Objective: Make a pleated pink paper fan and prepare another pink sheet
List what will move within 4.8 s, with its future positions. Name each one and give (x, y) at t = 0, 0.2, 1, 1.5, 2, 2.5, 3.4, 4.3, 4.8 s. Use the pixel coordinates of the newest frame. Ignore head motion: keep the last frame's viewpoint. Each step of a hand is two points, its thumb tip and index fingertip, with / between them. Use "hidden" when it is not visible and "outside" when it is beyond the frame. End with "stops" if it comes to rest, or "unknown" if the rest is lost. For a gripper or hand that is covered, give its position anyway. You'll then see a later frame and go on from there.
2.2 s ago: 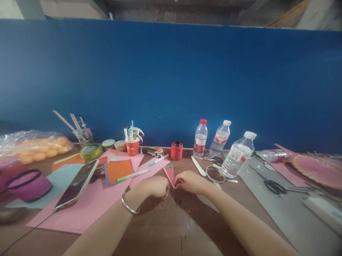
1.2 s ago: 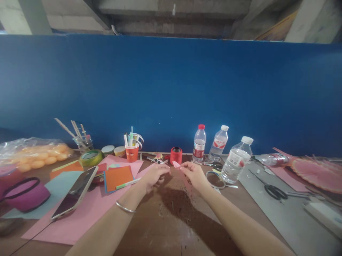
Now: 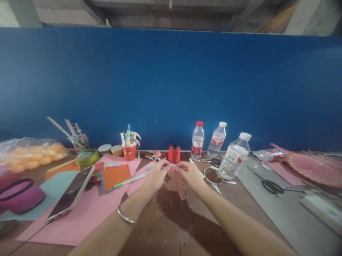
pleated pink paper fan: (176, 175) (176, 175) (176, 170) (175, 167) (172, 161) (174, 164) stops

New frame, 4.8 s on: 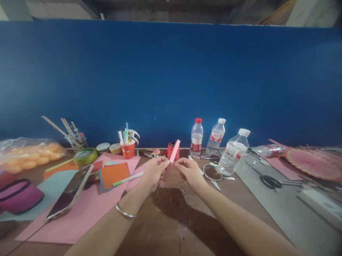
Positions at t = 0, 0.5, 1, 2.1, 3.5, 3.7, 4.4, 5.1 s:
pleated pink paper fan: (171, 163) (171, 163) (178, 186) (176, 195) (150, 147) (150, 148) (170, 160) (171, 165)
left hand: (172, 162)/(168, 165) (170, 160)/(166, 165) (178, 184)/(174, 186) (174, 192)/(180, 192) (149, 146)/(146, 151) (152, 150)/(152, 152) (168, 160)/(167, 165) (170, 163)/(170, 167)
right hand: (174, 165)/(175, 167) (175, 165)/(176, 168) (182, 177)/(184, 178) (174, 172)/(178, 177) (177, 163)/(177, 170) (184, 172)/(176, 164) (172, 167)/(173, 171) (174, 167)/(177, 169)

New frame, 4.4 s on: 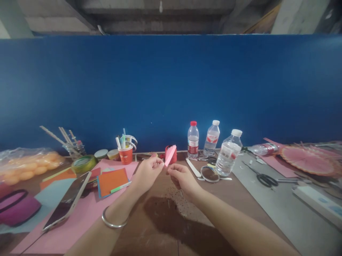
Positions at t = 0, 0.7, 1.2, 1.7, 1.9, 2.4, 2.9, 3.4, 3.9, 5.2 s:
pleated pink paper fan: (166, 164) (167, 168) (168, 172) (168, 173) (168, 173) (168, 171) (167, 165) (171, 190) (166, 194) (159, 165)
left hand: (164, 164)/(164, 168) (166, 167)/(167, 171) (166, 165)/(166, 170) (159, 162)/(161, 162) (166, 168)/(168, 171) (169, 169)/(170, 171) (168, 164)/(166, 166) (169, 187)/(165, 191) (168, 189)/(167, 194) (160, 162)/(160, 164)
right hand: (168, 170)/(169, 174) (170, 170)/(174, 173) (170, 170)/(176, 173) (171, 170)/(178, 173) (170, 171)/(177, 174) (170, 169)/(175, 173) (171, 167)/(174, 171) (174, 182)/(177, 184) (168, 182)/(171, 187) (172, 174)/(168, 166)

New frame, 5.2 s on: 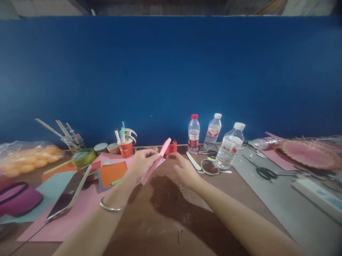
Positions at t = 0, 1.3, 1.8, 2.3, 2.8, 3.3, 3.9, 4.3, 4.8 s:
pleated pink paper fan: (159, 158) (167, 160) (172, 195) (168, 185) (161, 161) (150, 148) (166, 158) (165, 159) (171, 197)
left hand: (160, 155)/(160, 157) (166, 159)/(167, 163) (167, 194)/(168, 197) (168, 182)/(166, 187) (164, 159)/(161, 161) (151, 148)/(149, 153) (166, 158)/(166, 161) (166, 157)/(164, 161) (167, 194)/(167, 197)
right hand: (172, 167)/(167, 159) (168, 165)/(170, 168) (177, 182)/(177, 183) (171, 177)/(169, 181) (171, 167)/(170, 173) (180, 163)/(178, 167) (168, 162)/(169, 165) (171, 162)/(170, 166) (176, 172)/(179, 177)

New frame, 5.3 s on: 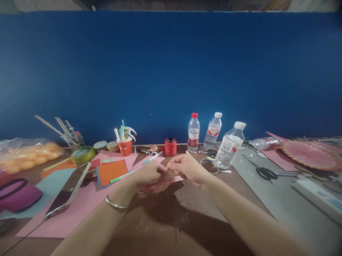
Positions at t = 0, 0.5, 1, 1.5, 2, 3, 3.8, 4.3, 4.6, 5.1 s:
pleated pink paper fan: (165, 183) (159, 162) (158, 160) (169, 192) (168, 188) (164, 181) (157, 160) (170, 196) (174, 188) (173, 173)
left hand: (166, 179)/(165, 183) (161, 158)/(158, 160) (160, 158)/(156, 162) (166, 190)/(167, 190) unknown
right hand: (168, 166)/(168, 171) (169, 173)/(171, 178) (170, 171)/(171, 175) (169, 171)/(169, 175) (168, 169)/(169, 174) (165, 174)/(165, 179) (164, 175)/(163, 178) (170, 179)/(172, 180) (174, 172)/(175, 175) (173, 157)/(173, 152)

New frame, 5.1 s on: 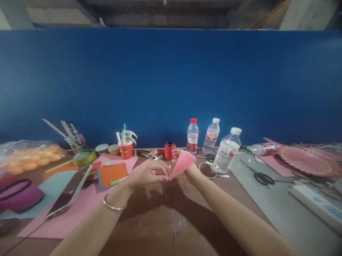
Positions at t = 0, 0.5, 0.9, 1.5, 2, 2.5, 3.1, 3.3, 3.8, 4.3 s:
pleated pink paper fan: (172, 176) (173, 174) (171, 183) (164, 196) (164, 204) (163, 205) (163, 205) (162, 204) stops
left hand: (170, 180)/(169, 182) (170, 178)/(170, 181) (163, 183)/(166, 188) (159, 201)/(158, 207) (161, 204)/(164, 207) (159, 199)/(158, 204) (153, 198)/(155, 203) (153, 195)/(156, 201) (153, 190)/(157, 196) (155, 190)/(155, 194)

